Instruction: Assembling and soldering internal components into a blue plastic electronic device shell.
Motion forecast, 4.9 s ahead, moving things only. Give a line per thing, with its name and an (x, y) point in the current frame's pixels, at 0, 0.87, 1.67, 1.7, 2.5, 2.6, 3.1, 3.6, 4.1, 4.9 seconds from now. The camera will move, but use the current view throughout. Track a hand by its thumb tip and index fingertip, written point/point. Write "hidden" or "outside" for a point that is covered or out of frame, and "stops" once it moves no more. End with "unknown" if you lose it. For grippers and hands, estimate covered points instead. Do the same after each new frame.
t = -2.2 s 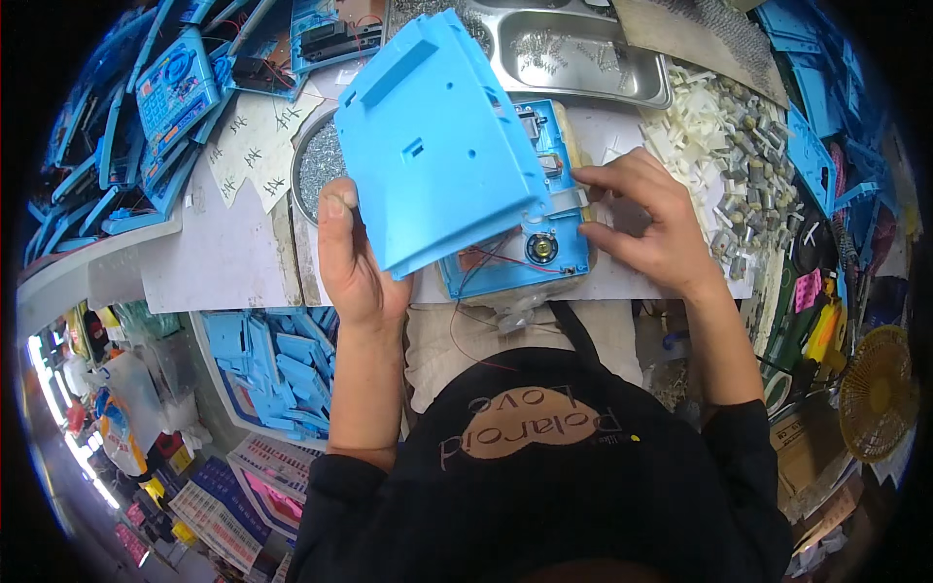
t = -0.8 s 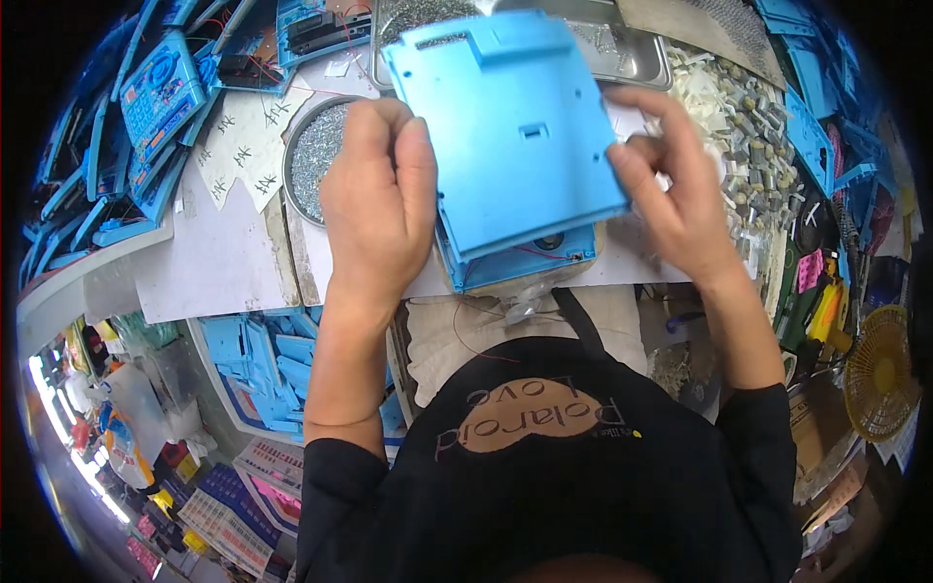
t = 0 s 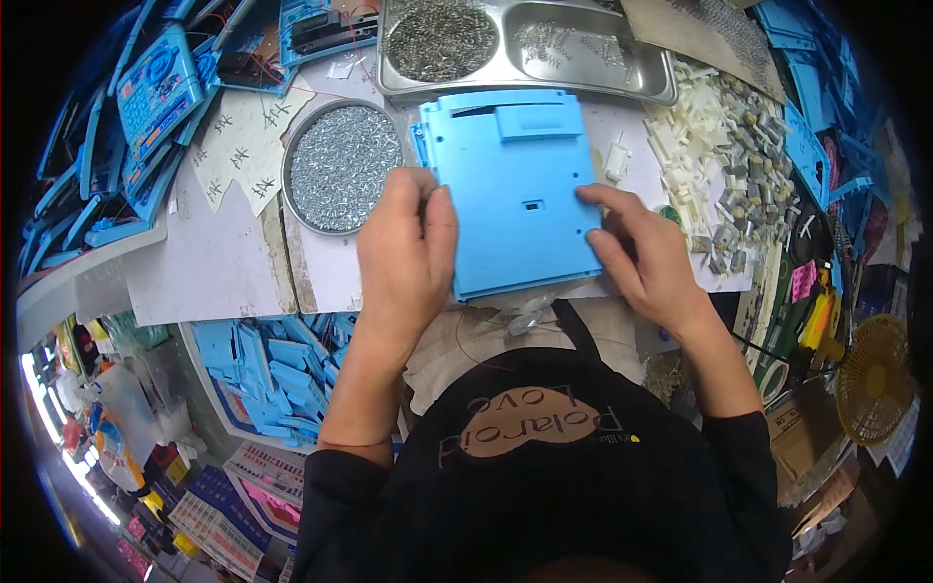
left hand: (448, 196)/(439, 195) (517, 247)/(517, 237) (526, 246)/(522, 235) (527, 246)/(522, 235) (518, 318)/(520, 313) (507, 325)/(511, 316) (349, 188)/(340, 186) (336, 168)/(329, 168) (355, 178)/(351, 175) (434, 153)/(401, 160)
right hand: (593, 235)/(587, 190) (592, 192)/(572, 159) (596, 240)/(610, 213) (596, 242)/(610, 215) (529, 324)/(511, 302) (520, 328)/(508, 307) (564, 90)/(563, 80) (450, 86)/(444, 77) (362, 120)/(364, 118) (597, 178)/(594, 165)

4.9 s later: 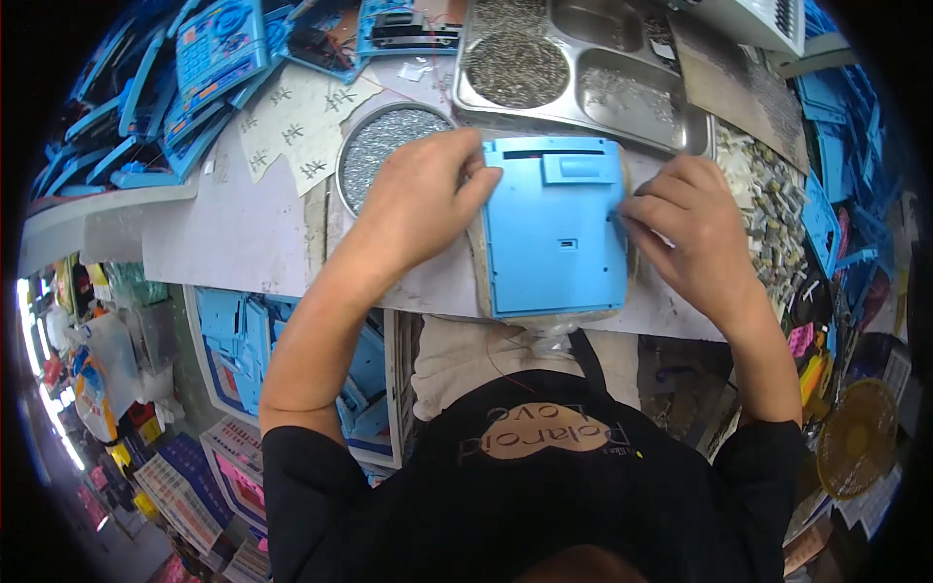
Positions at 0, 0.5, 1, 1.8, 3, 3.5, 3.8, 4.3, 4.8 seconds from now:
gray electric screwdriver: hidden hidden hidden hidden hidden hidden hidden (796, 317) (790, 336)
left hand: (496, 173)/(463, 173) (498, 176)/(459, 184) (600, 266)/(587, 266) (404, 167)/(383, 151) (386, 168)/(370, 192) (396, 185)/(374, 215) (523, 266)/(502, 268) (572, 288)/(565, 281) (581, 302)/(566, 289)
right hand: (637, 224)/(638, 212) (635, 228)/(627, 217) (668, 239)/(666, 217) (768, 128)/(767, 101) (614, 266)/(616, 253) (623, 297)/(621, 264) unknown

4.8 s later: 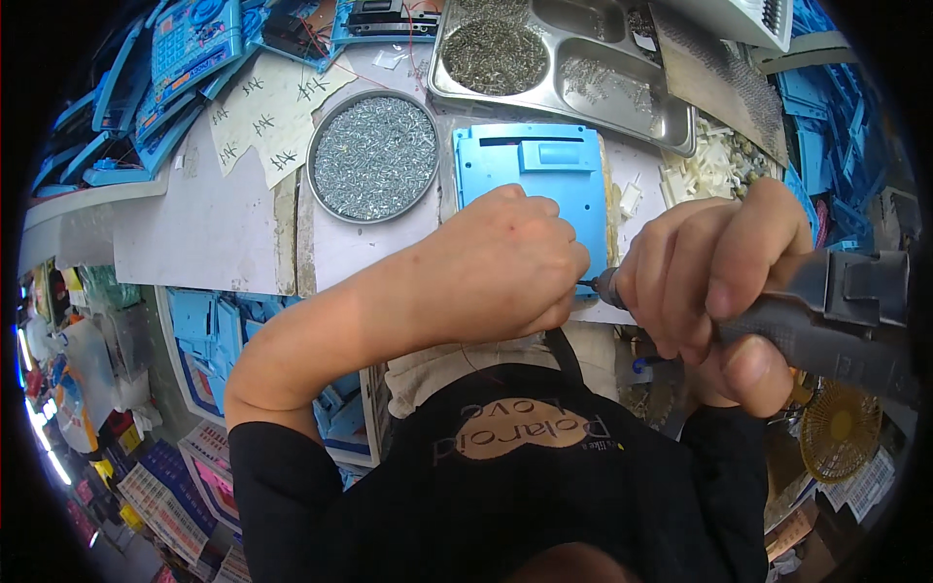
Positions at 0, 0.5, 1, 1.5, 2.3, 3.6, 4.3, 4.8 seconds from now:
gray electric screwdriver: (787, 318) (767, 366) (755, 361) (770, 269) (724, 52) (582, 6) (560, 14) (505, 49)
left hand: (560, 290)/(544, 278) (545, 271)/(530, 270) (550, 271)/(542, 267) (550, 269)/(543, 262) (549, 273)/(550, 264) (391, 179)/(384, 172) (388, 158)/(378, 165) (432, 200)/(425, 194)
right hand: (747, 386)/(745, 279) (685, 374)/(698, 325) (636, 354)/(662, 309) (643, 259)/(669, 236) (623, 92)/(625, 75) (533, 30)/(508, 14) (461, 63)/(499, 50) (469, 107)/(480, 50)

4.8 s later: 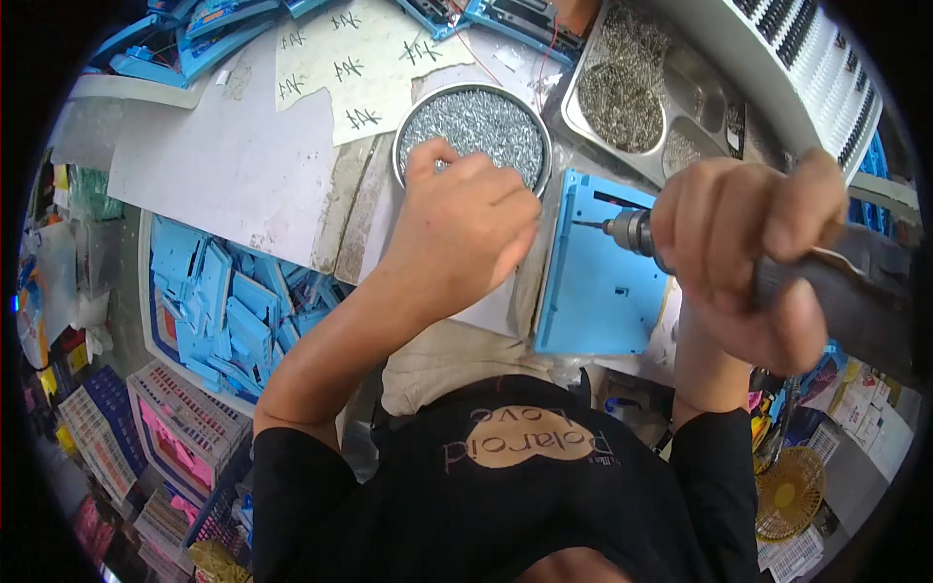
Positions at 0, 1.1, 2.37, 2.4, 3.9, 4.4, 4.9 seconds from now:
gray electric screwdriver: (809, 280) (710, 420) (719, 501) (718, 502) (833, 382) (810, 405) (831, 431)
left hand: (522, 228)/(522, 222) (514, 305)/(509, 297) (531, 353)/(531, 339) (530, 353)/(530, 339) (588, 318)/(612, 292) (584, 316)/(614, 291) (612, 238)/(621, 207)
right hand: (786, 310)/(769, 227) (582, 393)/(627, 332) (669, 516)/(697, 430) (669, 515)/(694, 429) (798, 336)/(793, 315) (754, 383)/(755, 354) (815, 412)/(816, 372)

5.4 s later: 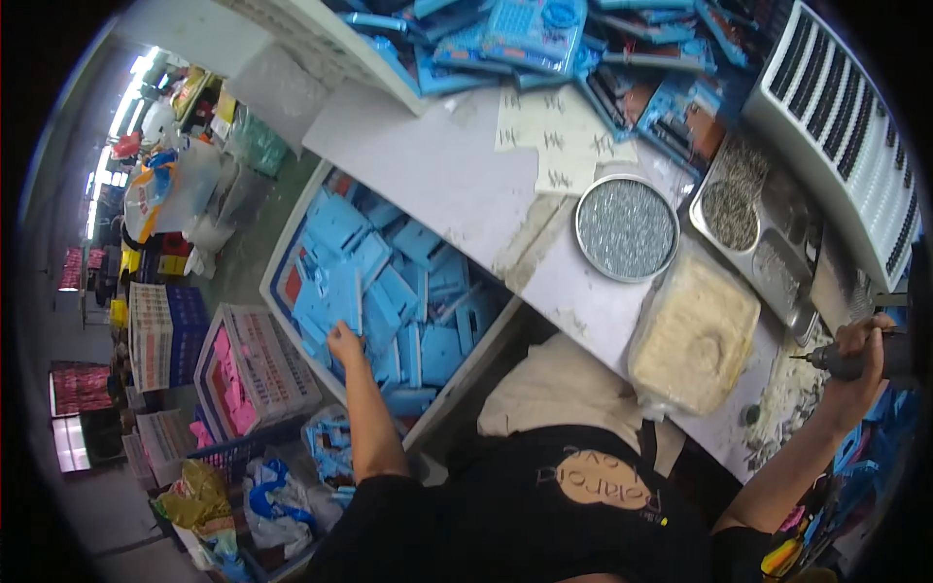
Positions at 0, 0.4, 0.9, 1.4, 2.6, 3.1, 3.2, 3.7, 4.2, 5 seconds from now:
blue plastic back cover: (344, 296) (372, 258) (372, 258) hidden hidden hidden hidden hidden hidden hidden
gray electric screwdriver: (860, 357) (888, 336) (906, 302) stops
blue device shell with keypad and circuit board: (535, 29) (535, 29) (567, 148) (700, 346) (705, 334) stops
left hand: (343, 315)/(346, 320) (513, 66)/(513, 76) (581, 152)/(571, 127) (672, 251)/(687, 217) (683, 354)/(721, 339) (632, 405)/(653, 399) (625, 385)/(642, 378) (587, 418)/(598, 408) (614, 378)/(628, 368) (609, 374)/(627, 363)
right hand: (873, 332)/(875, 315) (861, 317)/(872, 289) (835, 390)/(833, 342) (749, 356)/(733, 330) (677, 418)/(682, 401) (674, 401)/(683, 371) (664, 396)/(672, 368) (634, 383)/(647, 375) (866, 288)/(866, 281) (900, 287)/(899, 274)

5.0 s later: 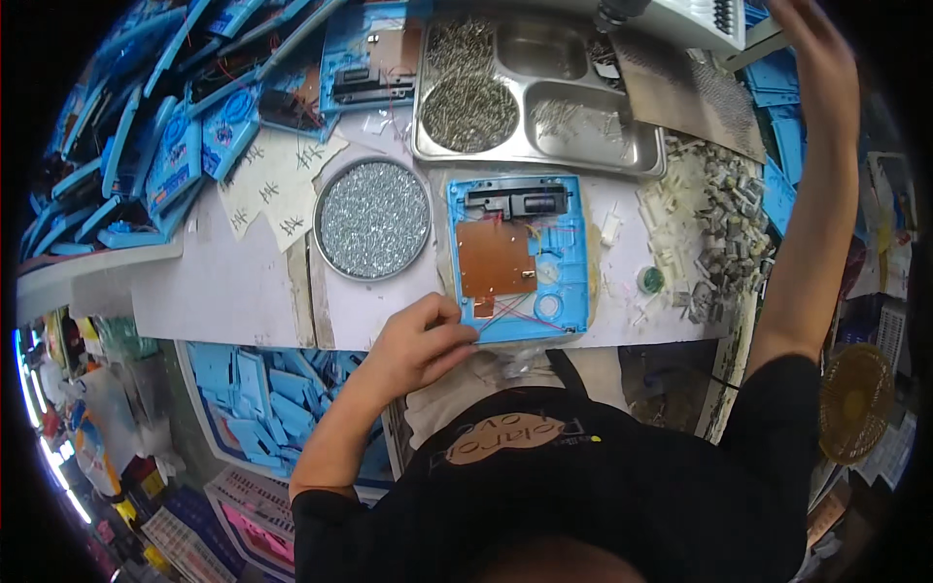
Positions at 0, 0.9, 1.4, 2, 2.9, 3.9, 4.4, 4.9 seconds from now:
white and gray plastic latch: hidden hidden hidden (734, 244) (592, 355) (660, 284) (572, 274) (563, 270)
small metal spring: hidden hidden hidden hidden (560, 363) (627, 278) (545, 270) (542, 268)
left hand: (467, 354)/(472, 336) (463, 356)/(469, 336) (555, 229)/(556, 211) (623, 146)/(625, 131) (555, 341)/(562, 329) (542, 295)/(538, 287) (526, 253)/(527, 246) (533, 250)/(532, 246)
right hand: (755, 42)/(742, 28) (611, 288)/(616, 270) (690, 252)/(696, 248) (707, 245)/(711, 226) (607, 361)/(593, 337) (663, 299)/(650, 267) (591, 291)/(588, 266) (579, 285)/(577, 260)

